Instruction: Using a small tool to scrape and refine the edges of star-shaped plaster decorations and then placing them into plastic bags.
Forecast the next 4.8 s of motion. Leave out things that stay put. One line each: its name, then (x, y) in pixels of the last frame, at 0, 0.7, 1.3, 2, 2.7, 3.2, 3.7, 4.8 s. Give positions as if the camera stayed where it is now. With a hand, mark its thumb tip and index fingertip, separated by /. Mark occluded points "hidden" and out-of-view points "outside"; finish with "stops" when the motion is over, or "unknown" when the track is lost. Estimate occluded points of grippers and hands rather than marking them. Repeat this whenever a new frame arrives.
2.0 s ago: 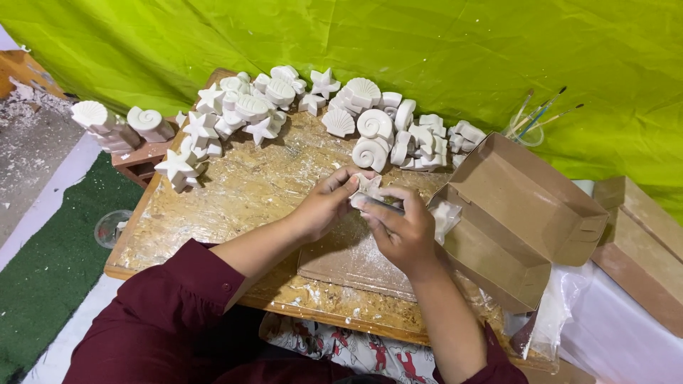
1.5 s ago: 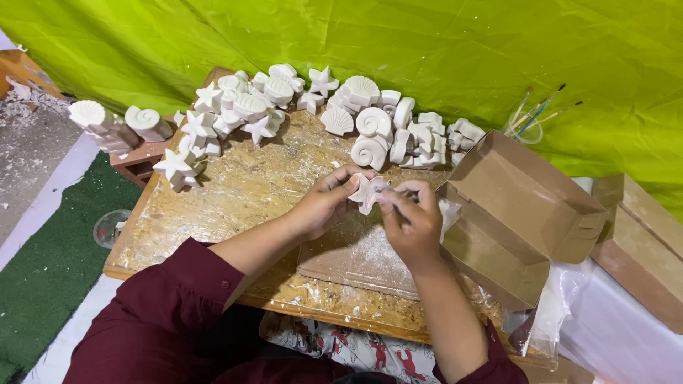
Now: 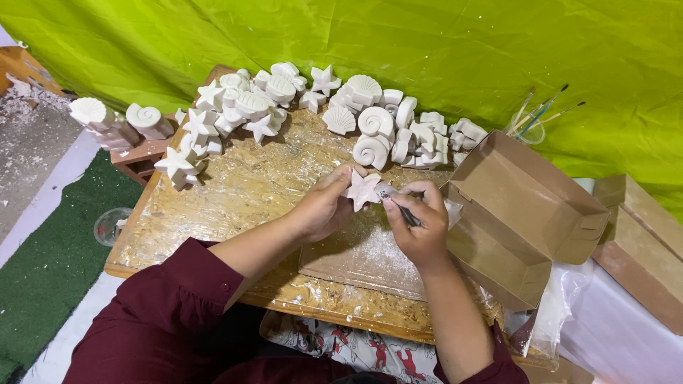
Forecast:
right hand: (388, 201)/(389, 199) (399, 199)/(397, 203) (392, 198)/(393, 203) (397, 201)/(399, 207) (391, 205)/(395, 208) (393, 203)/(397, 207) (393, 198)/(392, 203) (393, 209)/(397, 211)

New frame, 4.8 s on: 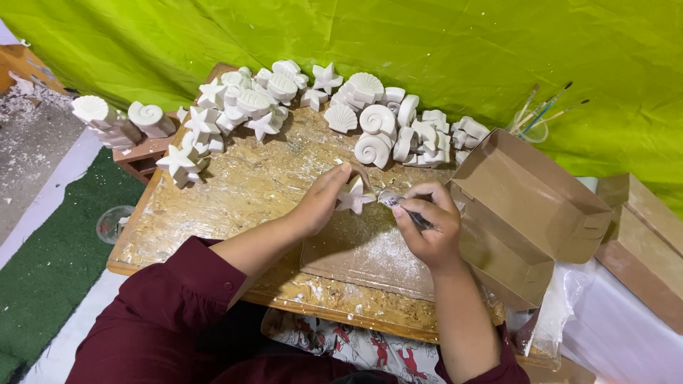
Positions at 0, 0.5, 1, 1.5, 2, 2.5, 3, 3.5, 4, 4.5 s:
small metal scraping knife: (404, 209) (397, 213) (391, 215) (398, 210) (398, 212) (395, 210) (410, 206) (407, 209) (400, 212) (402, 212)
left hand: (346, 171)/(369, 182) (344, 167)/(370, 180) (349, 177)/(371, 195) (359, 181)/(372, 197) (354, 183)/(366, 187) (353, 192)/(371, 185) (353, 164)/(370, 179) (352, 163)/(370, 184) (354, 169)/(366, 199) (351, 168)/(365, 201)
right hand: (394, 207)/(398, 209) (388, 212)/(389, 212) (382, 213)/(382, 214) (390, 207)/(393, 209) (391, 214)/(392, 213) (390, 213)/(390, 211) (401, 206)/(401, 204) (398, 209)/(398, 207) (391, 211)/(393, 211) (395, 213)/(396, 213)

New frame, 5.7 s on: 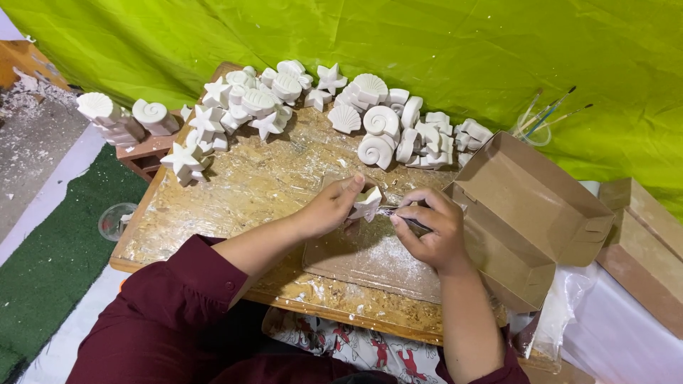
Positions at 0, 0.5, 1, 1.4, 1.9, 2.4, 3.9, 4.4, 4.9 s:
small metal scraping knife: (403, 217) (407, 211) (412, 212) (401, 217) (404, 217) (402, 211) (405, 218) (403, 219) (419, 211)
left hand: (363, 174)/(375, 185) (355, 173)/(379, 192) (369, 187)/(382, 201) (358, 172)/(373, 192) (371, 198)/(377, 198) (369, 186)/(376, 192) (366, 192)/(371, 203) (369, 196)/(372, 207) (372, 187)/(376, 193)
right hand: (393, 215)/(395, 216) (396, 214)/(397, 210) (403, 211)/(406, 211) (394, 219)/(395, 216) (397, 220)/(397, 218) (396, 221)/(398, 219) (394, 219)/(392, 216) (389, 220)/(388, 216) (410, 213)/(413, 209)

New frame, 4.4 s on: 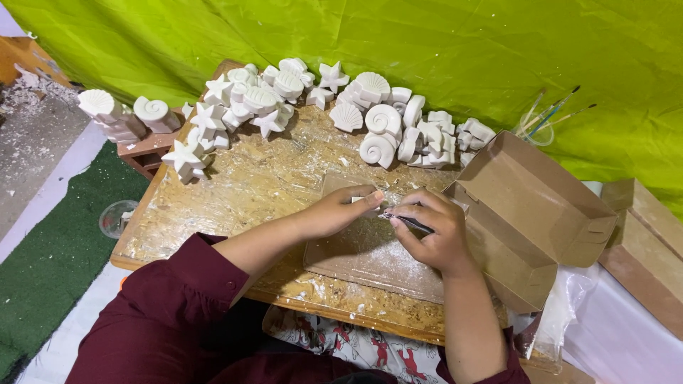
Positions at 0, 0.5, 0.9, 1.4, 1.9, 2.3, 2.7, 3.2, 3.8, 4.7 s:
white plaster star: (367, 206) (374, 204) (373, 198) (369, 190) (373, 192) (376, 184) (371, 172) (366, 176) (372, 179) (367, 173)
small metal scraping knife: (406, 220) (422, 211) (404, 208) (388, 204) (396, 205) (399, 198) (416, 184) (396, 199) (400, 199) (395, 202)
left hand: (371, 196)/(374, 207) (374, 187)/(378, 192) (361, 176)/(379, 187) (357, 166)/(371, 182) (355, 170)/(384, 186) (358, 169)/(384, 174) (357, 169)/(370, 159) (360, 171)/(371, 147) (370, 179)/(378, 139) (370, 185)/(372, 148)
right hand: (392, 220)/(390, 216) (412, 213)/(415, 209) (394, 204)/(394, 198) (377, 212)/(376, 209) (387, 199)/(387, 194) (392, 193)/(391, 192) (414, 186)/(414, 188) (385, 203)/(385, 200) (389, 203)/(389, 202) (385, 208)/(387, 209)

